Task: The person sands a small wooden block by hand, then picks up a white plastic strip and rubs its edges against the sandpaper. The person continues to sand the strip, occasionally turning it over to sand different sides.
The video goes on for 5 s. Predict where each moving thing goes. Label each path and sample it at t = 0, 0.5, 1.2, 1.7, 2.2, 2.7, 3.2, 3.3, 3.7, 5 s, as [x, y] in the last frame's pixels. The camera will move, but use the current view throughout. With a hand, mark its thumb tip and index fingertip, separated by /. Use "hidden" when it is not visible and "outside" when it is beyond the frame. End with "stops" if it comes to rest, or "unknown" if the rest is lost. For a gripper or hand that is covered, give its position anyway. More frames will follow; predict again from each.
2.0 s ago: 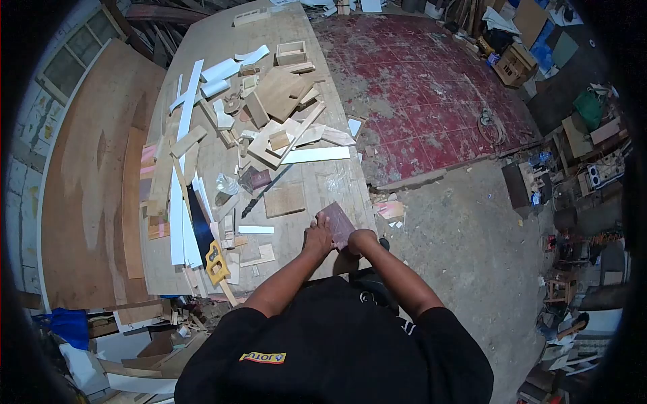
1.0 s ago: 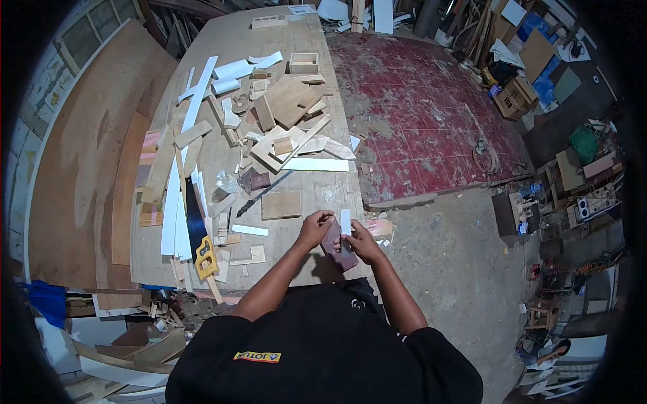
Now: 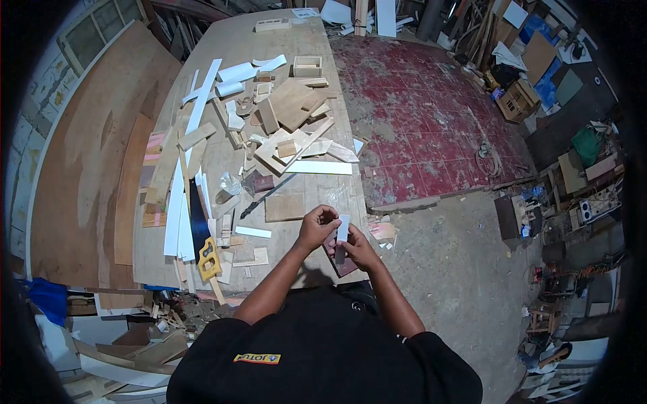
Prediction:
left hand: [338, 222]/[338, 212] [337, 220]/[337, 212] [336, 225]/[339, 217] [335, 226]/[337, 219] [335, 221]/[336, 216] [328, 229]/[330, 226] [323, 255]/[325, 244] [327, 246]/[326, 239] [332, 225]/[333, 222] [333, 229]/[336, 221]
right hand: [339, 241]/[336, 226] [337, 243]/[335, 228] [342, 235]/[344, 226] [341, 241]/[348, 222] [344, 242]/[346, 223] [344, 243]/[342, 229] [343, 249]/[344, 246] [346, 251]/[347, 244] [340, 243]/[343, 226] [339, 246]/[345, 231]

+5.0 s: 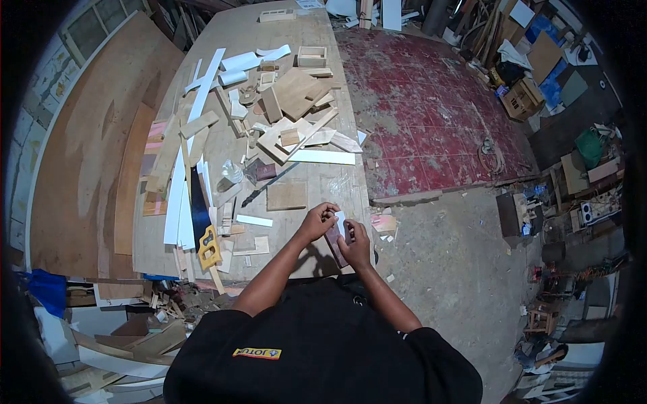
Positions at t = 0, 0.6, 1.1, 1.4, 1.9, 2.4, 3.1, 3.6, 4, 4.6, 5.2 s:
small white-faced wooden strip: [343, 226] [346, 226] [347, 226] [347, 229] [347, 232] [336, 231] [342, 240] [340, 238] [336, 226] stops
left hand: [336, 218]/[339, 210] [340, 218]/[341, 214] [340, 220]/[341, 211] [338, 221]/[338, 213] [336, 227]/[334, 217] [329, 240]/[324, 218] [328, 242]/[324, 218] [328, 240]/[324, 218] [324, 239]/[323, 219] stops
right hand: [341, 235]/[348, 220] [345, 235]/[351, 219] [347, 234]/[352, 217] [348, 235]/[351, 214] [349, 240]/[349, 218] [338, 232]/[338, 220] [345, 242]/[344, 239] [341, 239]/[342, 234] [337, 228]/[339, 219] stops

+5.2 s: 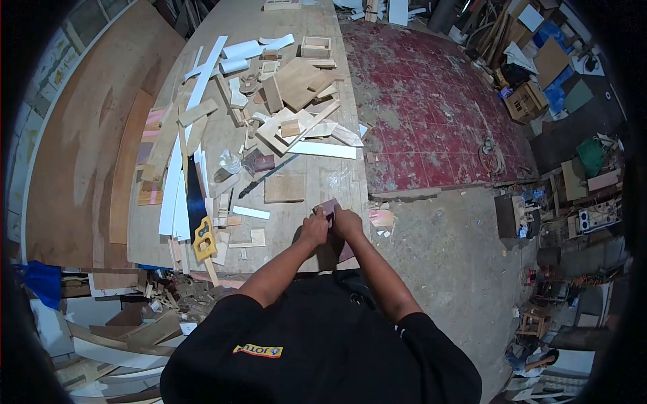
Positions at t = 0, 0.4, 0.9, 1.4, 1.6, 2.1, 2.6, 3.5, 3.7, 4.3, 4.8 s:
right hand: [335, 219]/[339, 212] [337, 224]/[338, 211] [337, 226]/[338, 219] [337, 223]/[337, 209] [338, 227]/[339, 217] [338, 221]/[337, 213] [339, 230]/[340, 224] [338, 219]/[338, 209] [342, 230]/[341, 226] [341, 227]/[340, 221] [335, 221]/[338, 210]

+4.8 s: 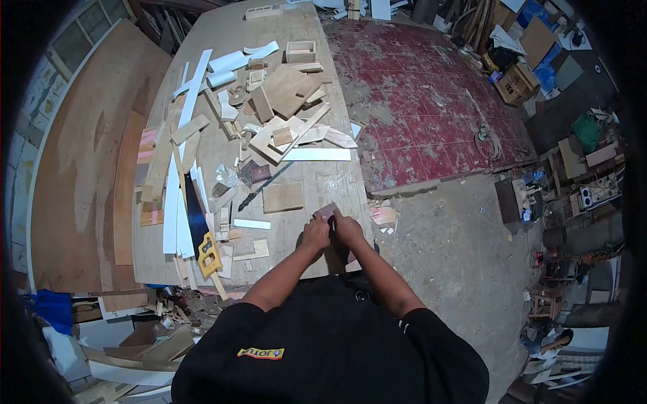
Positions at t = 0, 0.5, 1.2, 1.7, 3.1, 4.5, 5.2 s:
left hand: [326, 237]/[321, 218] [328, 238]/[321, 218] [326, 235]/[322, 221] [324, 230]/[321, 221] [335, 214]/[337, 205] [327, 238]/[323, 216] [324, 235]/[323, 216]
right hand: [335, 225]/[337, 214] [348, 239]/[347, 237] [336, 231]/[338, 223] [339, 238]/[340, 236] [343, 229]/[349, 207] [336, 229]/[338, 222] [338, 226]/[339, 219]

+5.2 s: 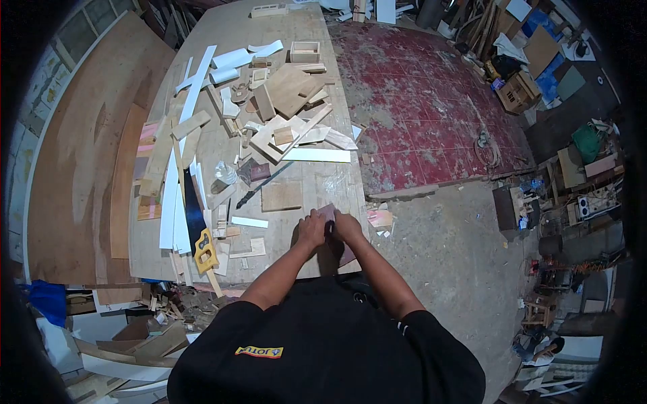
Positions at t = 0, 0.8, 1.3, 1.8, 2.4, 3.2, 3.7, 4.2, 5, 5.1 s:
left hand: [322, 236]/[321, 216] [321, 233]/[321, 218] [322, 234]/[321, 216] [323, 235]/[322, 217] [323, 236]/[321, 216] [323, 237]/[322, 219] [323, 233]/[321, 217] [326, 234]/[322, 217] [333, 218]/[335, 212] [333, 218]/[335, 213]
right hand: [336, 228]/[337, 220] [334, 223]/[335, 216] [338, 241]/[339, 238] [332, 229]/[335, 217] [337, 232]/[338, 227] [337, 224]/[339, 216] [340, 233]/[340, 231] [342, 240]/[343, 239] [334, 234]/[336, 227] [334, 233]/[334, 226]

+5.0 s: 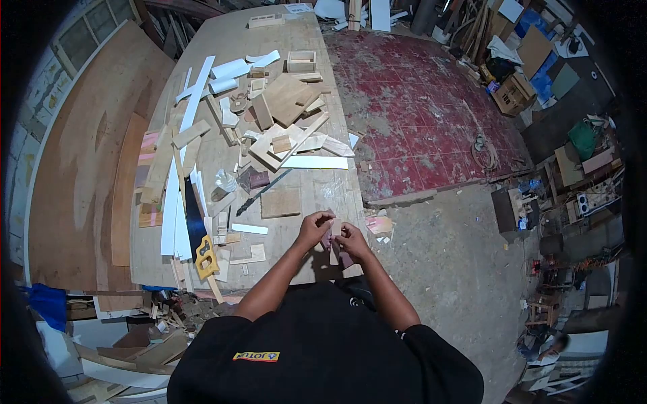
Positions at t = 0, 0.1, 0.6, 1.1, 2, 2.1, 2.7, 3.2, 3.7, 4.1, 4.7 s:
small white-faced wooden strip: [336, 238] [335, 239] [334, 230] [335, 255] [336, 226] [336, 226] [335, 229] [335, 231] [338, 217] [339, 216] [334, 217]
left hand: [331, 222]/[333, 216] [331, 222]/[333, 218] [319, 246]/[322, 229] [314, 236]/[319, 225] [331, 215]/[333, 210] [332, 219]/[335, 210] [331, 214]/[331, 215] [331, 210]/[332, 216] [314, 203]/[317, 206] [310, 214]/[315, 215] [315, 230]/[315, 215]
right hand: [332, 238]/[334, 231] [333, 238]/[332, 230] [336, 232]/[339, 230] [342, 256]/[338, 246] [334, 235]/[341, 216] [333, 235]/[340, 216] [331, 236]/[338, 218] [332, 238]/[337, 223] [350, 227]/[354, 215] [358, 220]/[362, 206] [354, 221]/[357, 208]

